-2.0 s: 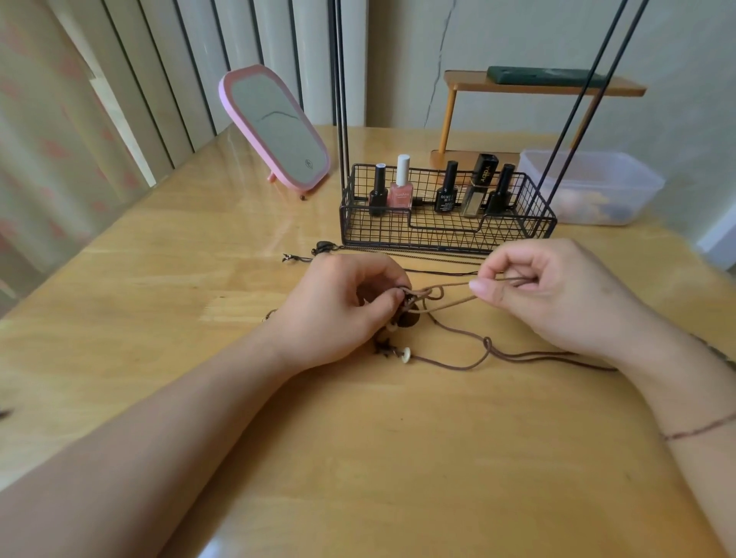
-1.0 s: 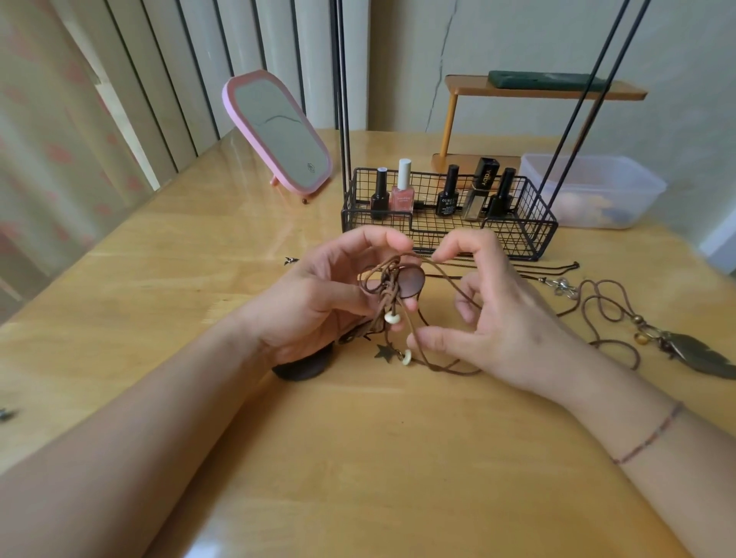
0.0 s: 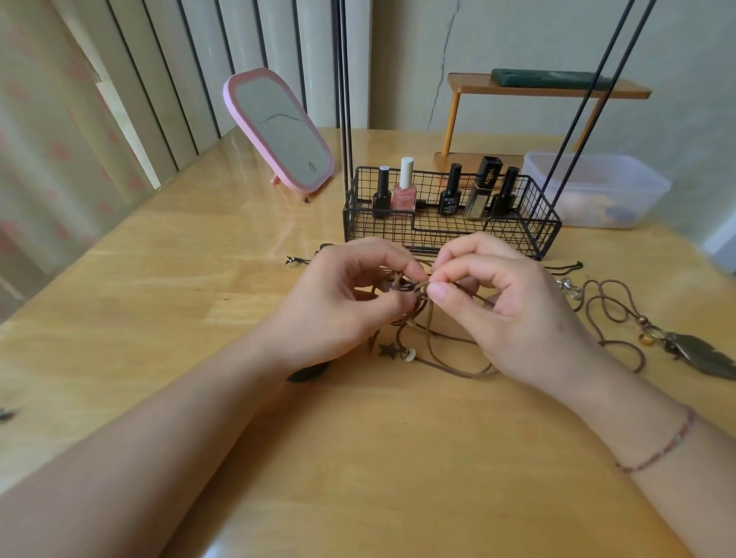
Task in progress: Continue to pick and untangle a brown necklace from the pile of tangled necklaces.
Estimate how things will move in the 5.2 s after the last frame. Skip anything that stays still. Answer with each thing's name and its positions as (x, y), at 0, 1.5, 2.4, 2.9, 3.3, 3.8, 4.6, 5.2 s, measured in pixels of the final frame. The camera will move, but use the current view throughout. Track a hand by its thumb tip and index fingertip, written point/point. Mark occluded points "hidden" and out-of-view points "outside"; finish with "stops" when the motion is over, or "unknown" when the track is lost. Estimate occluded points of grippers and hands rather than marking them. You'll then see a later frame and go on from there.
tangled bunch of brown cord necklaces: (409, 297) (411, 295) (418, 307) (404, 309) (403, 284) (431, 318) (423, 292) (426, 330)
left hand: (415, 297)/(422, 283) (222, 225)/(216, 220) (405, 290)/(417, 287) (379, 233)/(382, 234) (277, 185)/(278, 181) (433, 298)/(412, 304) (401, 299)/(398, 294) (408, 327)/(409, 326)
right hand: (427, 289)/(426, 300) (466, 284)/(465, 299) (451, 277)/(448, 288) (447, 291)/(452, 307) (465, 274)/(458, 294) (448, 278)/(447, 294) (472, 257)/(465, 268) (440, 279)/(439, 291)

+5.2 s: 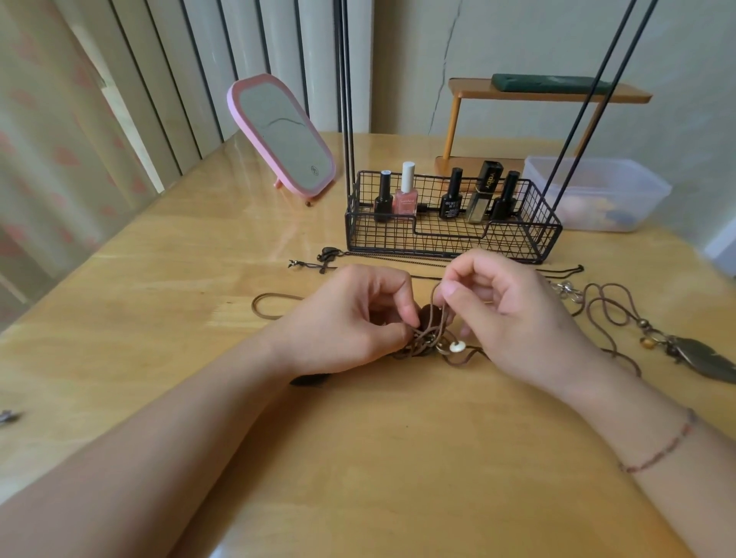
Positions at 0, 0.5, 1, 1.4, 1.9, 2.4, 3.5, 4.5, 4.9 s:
tangled bunch of brown cord necklaces: (428, 334) (433, 329) (426, 304) (426, 295) (432, 306) (387, 274) (337, 287) (367, 300) (371, 293)
left hand: (409, 330)/(411, 329) (427, 311)/(423, 297) (415, 289)/(430, 261) (400, 271)/(432, 263) (419, 288)/(443, 269) (370, 236)/(363, 234) (286, 227)/(288, 231) (297, 264)/(333, 258) (283, 226)/(302, 207)
right hand: (441, 283)/(440, 294) (448, 274)/(445, 286) (457, 276)/(452, 289) (462, 269)/(450, 274) (464, 270)/(443, 268) (455, 282)/(445, 300) (472, 306)/(487, 318) (406, 329)/(391, 299) (370, 382)/(384, 375)

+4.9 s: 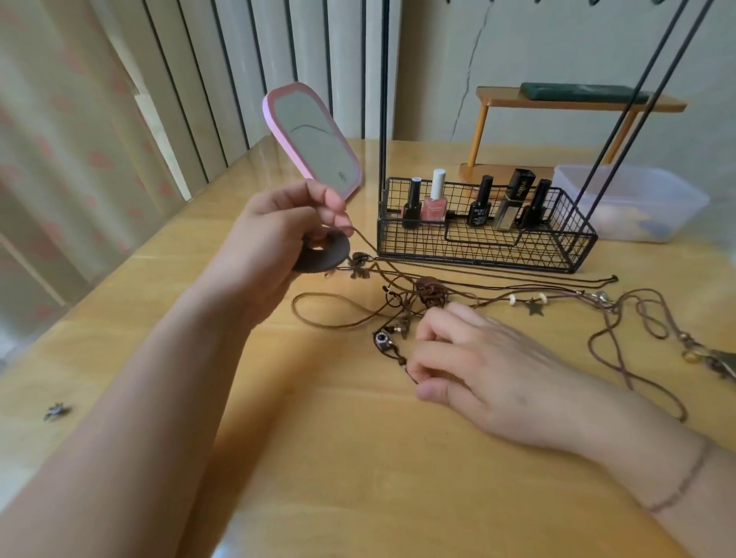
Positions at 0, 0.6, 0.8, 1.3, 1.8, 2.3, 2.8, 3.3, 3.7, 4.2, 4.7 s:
tangled bunch of brown cord necklaces: (412, 299) (413, 321) (431, 325) (448, 336) (469, 338) (465, 350) (467, 370) (457, 365) (465, 354) (477, 348) (468, 333)
left hand: (324, 232)/(345, 213) (352, 283)/(363, 274) (432, 348)/(420, 329) (427, 313)/(434, 334) (421, 310)/(436, 329) (458, 353)/(456, 349) (452, 361)/(446, 365) (454, 308)/(450, 334) (461, 291)/(453, 300) (490, 310)/(462, 320) (424, 240)/(433, 262)
right hand: (410, 388)/(423, 381) (640, 219)/(599, 239) (657, 199)/(600, 222) (486, 363)/(481, 347) (529, 313)/(560, 343) (538, 303)/(512, 328) (497, 302)/(504, 308) (460, 319)/(462, 325) (468, 310)/(463, 339) (477, 294)/(473, 318) (488, 302)/(497, 329)

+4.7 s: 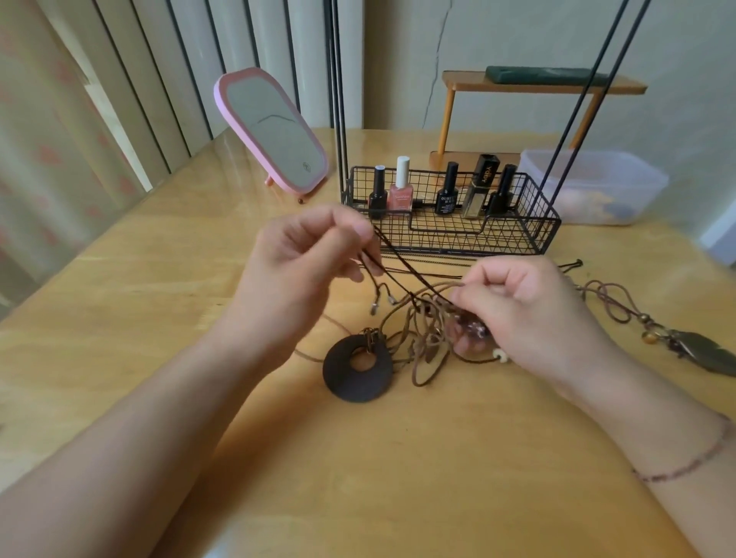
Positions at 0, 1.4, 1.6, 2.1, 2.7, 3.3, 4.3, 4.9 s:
tangled bunch of brown cord necklaces: (423, 326) (438, 336) (417, 313) (412, 294) (399, 307) (410, 306) (433, 329) (426, 335)
left hand: (371, 229)/(381, 252) (449, 366)/(456, 351) (437, 340)/(430, 308) (439, 315)/(430, 277) (413, 273)/(425, 265) (416, 287)/(427, 246) (436, 303)/(420, 280) (429, 314)/(427, 307)

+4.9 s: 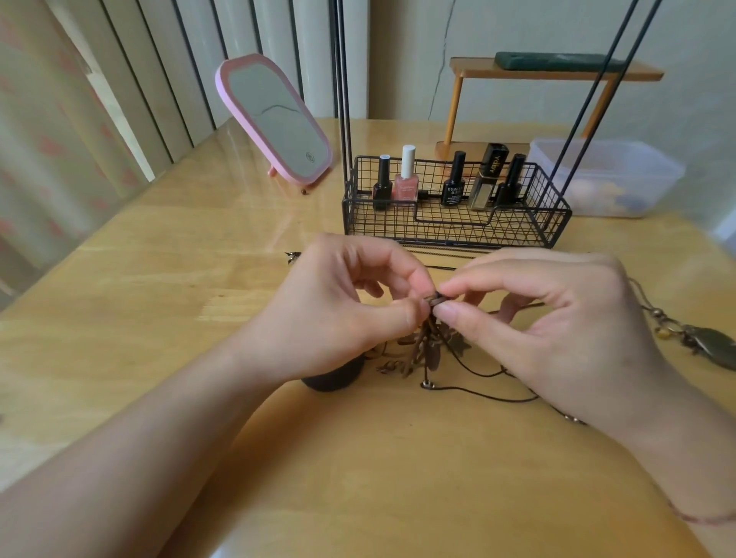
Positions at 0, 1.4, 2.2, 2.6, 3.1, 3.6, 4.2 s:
tangled bunch of brown cord necklaces: (431, 328) (413, 305) (394, 291) (408, 289) (391, 293) (397, 293) (396, 299)
left hand: (434, 306)/(433, 299) (376, 264)/(390, 267) (365, 233)/(375, 237) (383, 235)/(388, 244) (373, 237)/(382, 240) (395, 252)/(398, 261) (387, 248)/(391, 246)
right hand: (444, 306)/(441, 292) (466, 268)/(461, 265) (446, 296)/(454, 329) (408, 360)/(392, 339) (413, 395)/(369, 346) (429, 373)/(372, 296) (425, 417)/(359, 347)

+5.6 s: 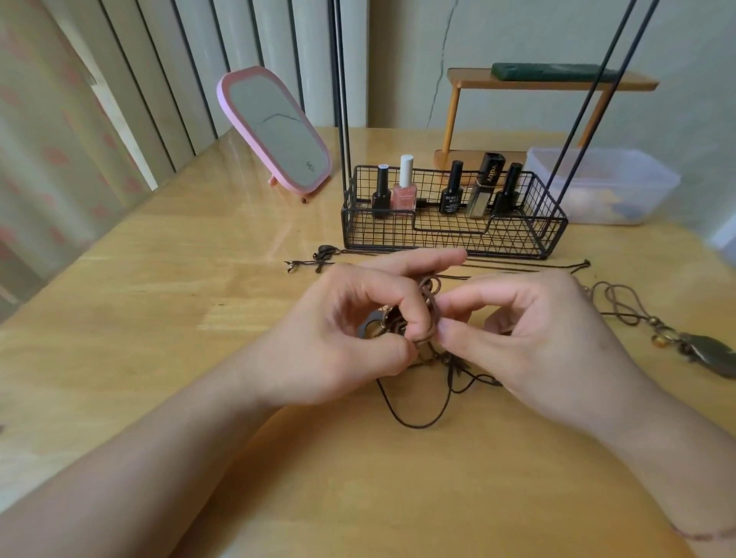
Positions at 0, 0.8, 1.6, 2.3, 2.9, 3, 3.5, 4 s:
tangled bunch of brown cord necklaces: (423, 322) (426, 327) (429, 309) (384, 318) (394, 322) (401, 333) (398, 333) (397, 318)
left hand: (412, 351)/(421, 351) (434, 295)/(433, 297) (348, 228)/(357, 227) (326, 227)/(329, 236) (441, 317)/(426, 267) (443, 348)/(429, 286) (418, 326)/(420, 322) (405, 284)/(414, 274)
right hand: (430, 330)/(418, 325) (442, 312)/(436, 312) (459, 274)/(452, 286) (432, 328)/(433, 321) (473, 287)/(458, 312) (463, 286)/(459, 310) (453, 310)/(476, 324) (472, 355)/(491, 360)

